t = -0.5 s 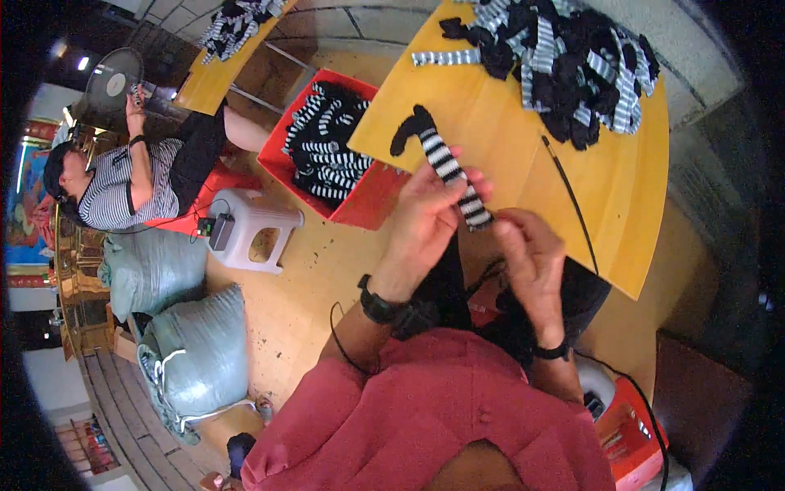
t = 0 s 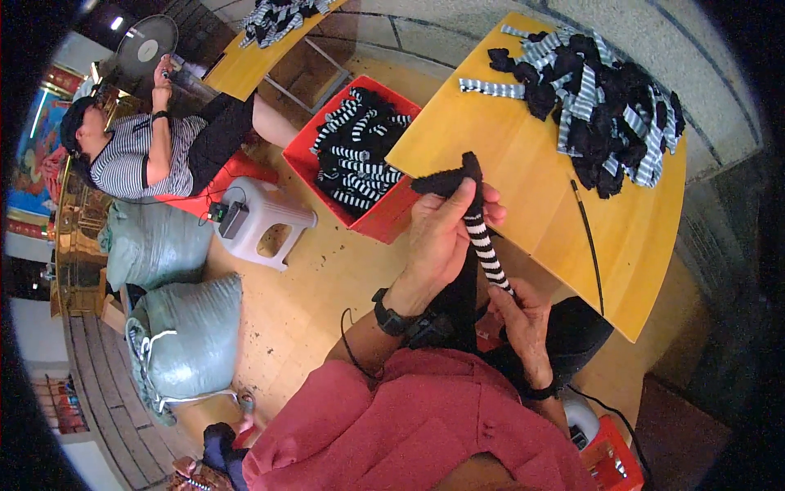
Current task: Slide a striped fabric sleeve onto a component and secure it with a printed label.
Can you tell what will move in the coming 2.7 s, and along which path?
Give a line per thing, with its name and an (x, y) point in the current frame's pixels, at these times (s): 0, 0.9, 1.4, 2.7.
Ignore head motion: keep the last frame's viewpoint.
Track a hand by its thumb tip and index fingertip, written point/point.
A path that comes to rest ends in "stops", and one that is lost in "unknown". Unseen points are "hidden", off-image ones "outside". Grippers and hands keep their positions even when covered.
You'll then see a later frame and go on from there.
black-and-white striped fabric leg with black boot: (475, 221) (499, 255) (335, 149) hidden
left hand: (462, 182)/(480, 176) (494, 258)/(502, 251) (339, 162)/(341, 156) (528, 249)/(531, 237)
right hand: (496, 290)/(495, 296) (548, 220)/(541, 220) (558, 216)/(555, 207) (598, 212)/(596, 212)

